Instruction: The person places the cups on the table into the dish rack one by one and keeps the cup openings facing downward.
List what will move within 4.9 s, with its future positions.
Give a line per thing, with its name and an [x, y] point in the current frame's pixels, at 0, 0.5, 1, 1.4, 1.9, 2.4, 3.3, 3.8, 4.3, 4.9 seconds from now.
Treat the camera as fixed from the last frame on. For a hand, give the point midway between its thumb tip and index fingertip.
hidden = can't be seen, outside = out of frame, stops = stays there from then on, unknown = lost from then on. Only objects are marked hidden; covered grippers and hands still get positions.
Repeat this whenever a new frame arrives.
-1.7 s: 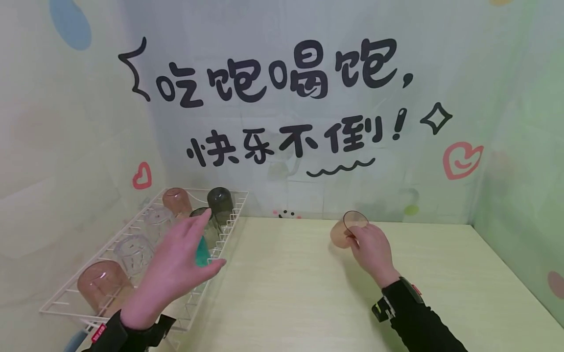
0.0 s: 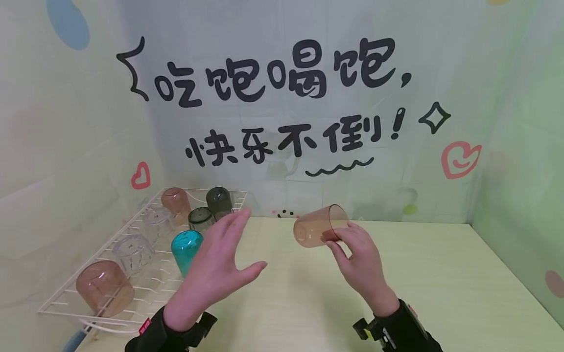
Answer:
translucent amber-pink cup: [321, 226] [311, 228] [306, 232] [300, 236] [298, 241] [296, 240] [269, 234] [245, 231] [215, 234] [187, 248]
left hand: [255, 235] [267, 237] [278, 237] [284, 235] [287, 236] [286, 235] [259, 231] [234, 227] [209, 229] [186, 240]
right hand: [321, 238] [318, 240] [318, 242] [313, 245] [312, 246] [314, 244] [328, 243] [338, 247] [355, 249] [365, 251]

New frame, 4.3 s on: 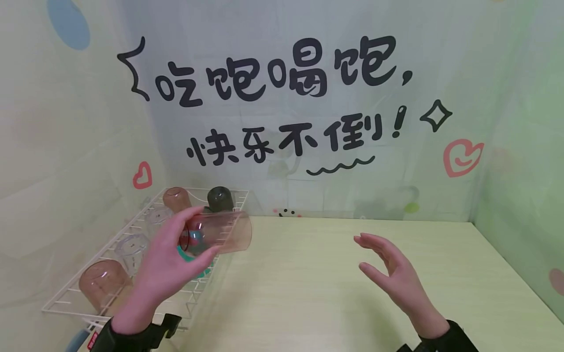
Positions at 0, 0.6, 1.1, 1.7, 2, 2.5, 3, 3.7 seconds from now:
translucent amber-pink cup: [216, 234] [188, 248] [170, 261] [165, 279] [165, 283] [169, 290] stops
left hand: [210, 228] [188, 240] [168, 251] [163, 264] [166, 267] [172, 272] [176, 273] unknown
right hand: [356, 248] [366, 250] [374, 254] [379, 257] [380, 258] unknown

